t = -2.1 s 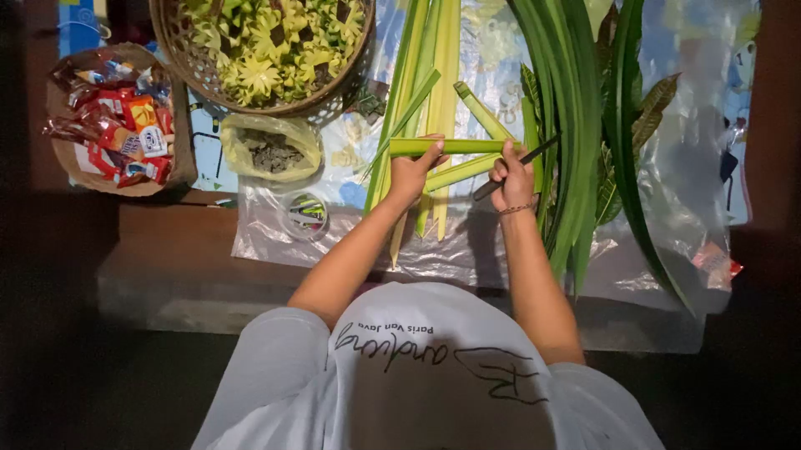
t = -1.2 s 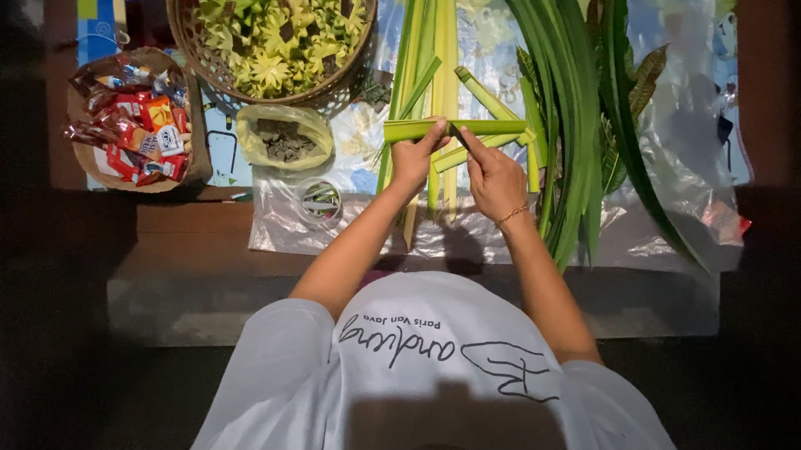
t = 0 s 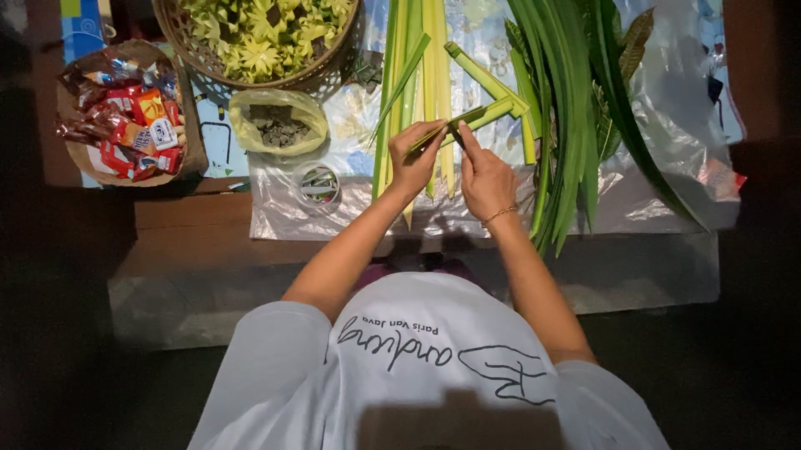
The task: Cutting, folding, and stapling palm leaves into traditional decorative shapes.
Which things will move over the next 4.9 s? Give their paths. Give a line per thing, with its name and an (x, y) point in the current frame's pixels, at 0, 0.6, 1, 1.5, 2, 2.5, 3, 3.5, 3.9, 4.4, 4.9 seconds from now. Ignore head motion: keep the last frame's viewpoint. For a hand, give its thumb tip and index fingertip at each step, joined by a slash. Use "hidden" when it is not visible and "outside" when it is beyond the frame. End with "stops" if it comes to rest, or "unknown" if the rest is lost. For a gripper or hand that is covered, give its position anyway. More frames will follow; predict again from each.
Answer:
small black knife: (459, 139) (444, 131) (523, 133) (480, 156) (494, 171) (490, 167) (482, 153) (478, 151) (498, 138) (510, 118) (522, 116)
green palm leaf piece: (447, 127) (434, 136) (432, 136) (445, 151) (437, 189) (436, 150) (458, 129) (458, 128) (458, 139) (468, 130) (468, 119)
left hand: (444, 131)/(442, 121) (435, 137)/(435, 127) (424, 137)/(425, 131) (445, 144)/(445, 152) (440, 161)/(435, 167) (442, 148)/(433, 157) (449, 148)/(450, 151) (451, 145)/(456, 155) (447, 152)/(452, 159) (449, 145)/(453, 140) (454, 125)/(459, 120)
right hand: (463, 155)/(459, 123) (449, 147)/(446, 117) (515, 144)/(522, 127) (461, 164)/(459, 165) (485, 169)/(492, 170) (475, 169)/(479, 162) (458, 150)/(461, 153) (455, 152)/(458, 158) (472, 124)/(476, 118) (489, 107)/(488, 109) (505, 98)/(502, 98)

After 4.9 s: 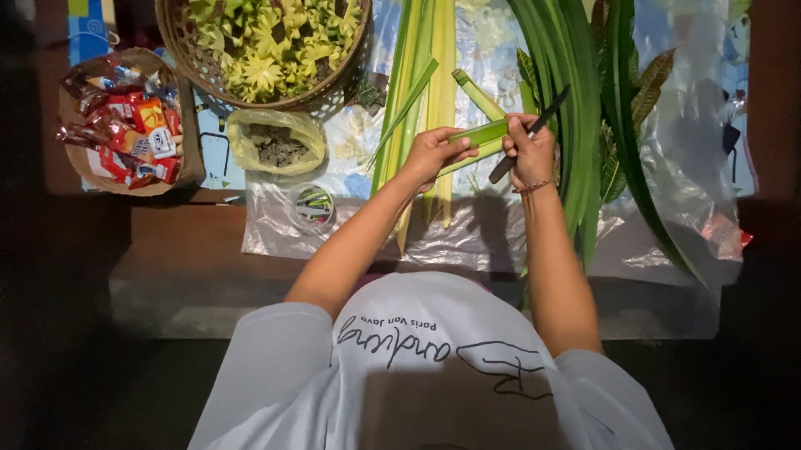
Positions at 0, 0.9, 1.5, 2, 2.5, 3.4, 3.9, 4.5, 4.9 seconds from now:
small black knife: (529, 135) (467, 142) (467, 144) (525, 144) (504, 145) (513, 77) (465, 164) (488, 154) (485, 161)
green palm leaf piece: (477, 135) (473, 129) (465, 135) (461, 135) (468, 146) (494, 72) stops
yellow-green palm leaf piece: (473, 156) (473, 156) (473, 156) (473, 156) (473, 156) (473, 156) (441, 151) (438, 143) (437, 155)
left hand: (463, 140)/(468, 135) (455, 136)/(458, 130) (454, 142)/(457, 134) (445, 145)/(446, 133) (447, 152)/(465, 144) (435, 175)/(435, 161) (427, 173)/(426, 167) (447, 159)/(453, 159) (450, 156)/(453, 158)
right hand: (513, 117)/(510, 116) (483, 160)/(470, 136) (471, 154)/(469, 141) (522, 138)/(523, 149) (493, 140)/(480, 147) (503, 80)/(506, 82) (466, 171)/(465, 166) (465, 161)/(465, 159) (466, 160)/(469, 154)

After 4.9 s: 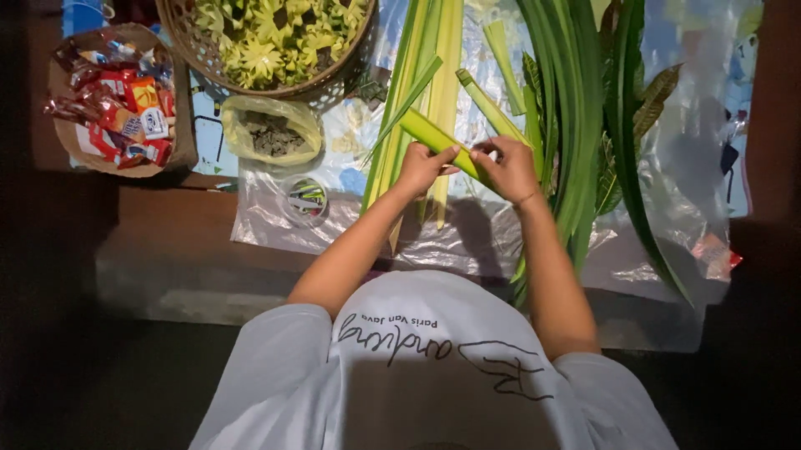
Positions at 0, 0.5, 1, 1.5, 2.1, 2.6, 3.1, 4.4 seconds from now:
small black knife: (493, 156) (462, 145) (463, 145) (472, 130) (492, 153) (505, 165) (515, 183) (507, 152)
yellow-green palm leaf piece: (451, 149) (454, 139) (452, 140) (454, 147) (461, 160) (448, 185) (459, 161) (474, 139)
left hand: (456, 148)/(459, 150) (448, 130)/(451, 133) (447, 132)/(450, 130) (458, 138)/(458, 140) (460, 151)/(460, 153) (456, 170)/(450, 175) (467, 155)/(455, 162) (464, 163)/(464, 169)
right hand: (474, 154)/(477, 147) (466, 157)/(463, 135) (468, 158)/(462, 135) (474, 143)/(474, 120) (472, 167)/(472, 162) (483, 173)/(485, 172) (501, 186)/(513, 173) (475, 147)/(483, 149)

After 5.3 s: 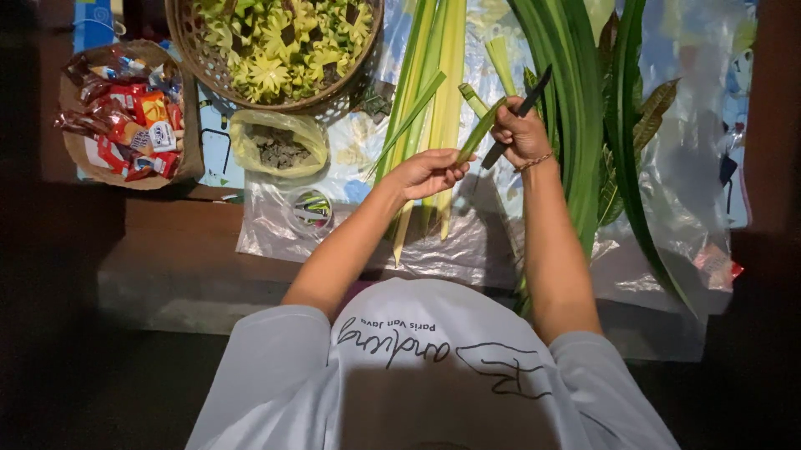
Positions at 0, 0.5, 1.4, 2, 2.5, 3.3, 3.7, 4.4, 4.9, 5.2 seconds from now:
small black knife: (517, 117) (513, 110) (486, 134) (469, 138) (469, 137) (536, 135) (517, 142) (477, 157) (489, 138) (504, 142)
yellow-green palm leaf piece: (479, 132) (476, 130) (453, 105) (448, 98) (452, 97) (468, 151) (465, 133) (468, 127) (476, 146) (482, 177)
left hand: (454, 150)/(474, 156) (462, 155)/(461, 154) (464, 140)/(461, 143) (460, 133)/(462, 132) (461, 132)/(461, 133) (461, 178)/(454, 179) (467, 163)/(460, 168) (469, 156)/(465, 161) (475, 174)/(467, 178) (477, 203)/(473, 203)
right hand: (502, 107)/(505, 111) (485, 106)/(485, 91) (494, 128)/(482, 121) (471, 143)/(467, 124) (470, 144)/(466, 126) (533, 137)/(535, 122) (506, 165)/(505, 154) (477, 168)/(479, 145) (489, 153)/(491, 131) (499, 148)/(500, 131)

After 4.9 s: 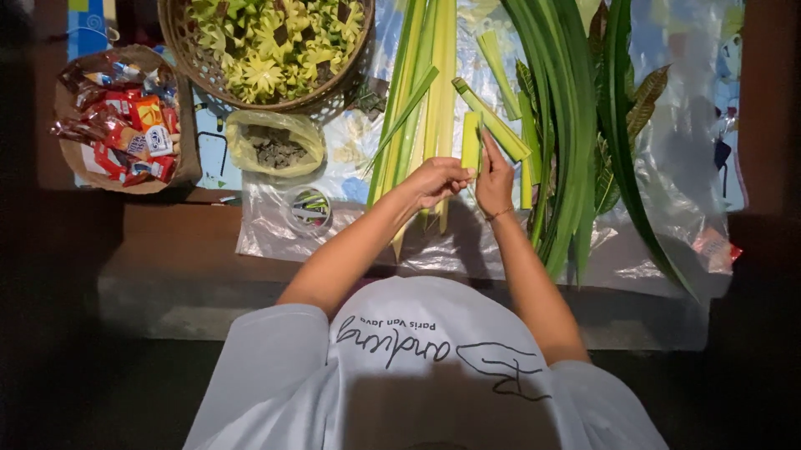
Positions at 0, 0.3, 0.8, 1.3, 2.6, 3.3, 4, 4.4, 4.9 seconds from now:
small black knife: (483, 135) (499, 138) (502, 161) (508, 161) (463, 161) (466, 165) (493, 164) (507, 163) (485, 161)
yellow-green palm leaf piece: (471, 144) (478, 174) (462, 172) (468, 161) (462, 147) (462, 151) (458, 157) (470, 149) (457, 160)
left hand: (471, 171)/(463, 175) (473, 200)/(469, 201) (445, 197)/(438, 197) (447, 169)/(453, 168) (445, 155)/(444, 149) (446, 157)/(445, 153) (442, 164)/(442, 153) (445, 175)/(454, 161) (434, 150)/(457, 139)
right hand: (484, 150)/(485, 128) (494, 144)/(494, 128) (490, 149)/(482, 146) (491, 144)/(492, 133) (468, 173)/(462, 154) (467, 172)/(458, 161) (529, 153)/(528, 155) (518, 138)/(488, 148) (460, 164)/(462, 161)

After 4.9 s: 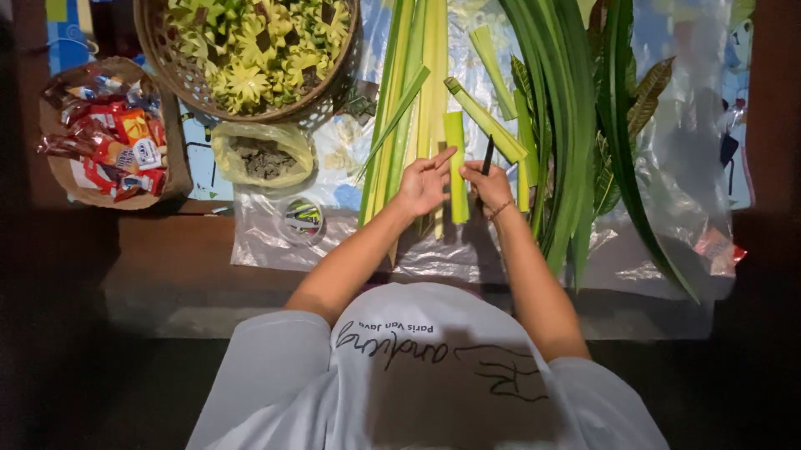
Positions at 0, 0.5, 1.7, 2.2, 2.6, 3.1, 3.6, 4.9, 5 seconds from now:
small black knife: (486, 165) (533, 77) (495, 160) (495, 163) (489, 179) (483, 193) (465, 219) (513, 155) (513, 155)
yellow-green palm leaf piece: (457, 167) (514, 74) (492, 75) stops
palm leaf piece with stem end: (486, 120) (486, 120) (437, 150) (455, 173) (425, 161) (423, 192) (423, 175) (474, 162) (475, 161)
left hand: (434, 157)/(457, 145) (441, 133)/(455, 131) (439, 145)/(441, 147) (453, 159)/(453, 166) (422, 151)/(422, 158) (422, 168)/(425, 169) (421, 162)/(423, 151) (460, 182)/(475, 173) (458, 181)/(475, 174)
right hand: (460, 169)/(462, 166) (521, 85)/(524, 82) (475, 151)/(478, 140) (464, 164)/(461, 169) (516, 184)/(516, 189) (469, 192)/(477, 194) (438, 232)/(437, 210) (489, 137)/(494, 138) (491, 136)/(497, 137)

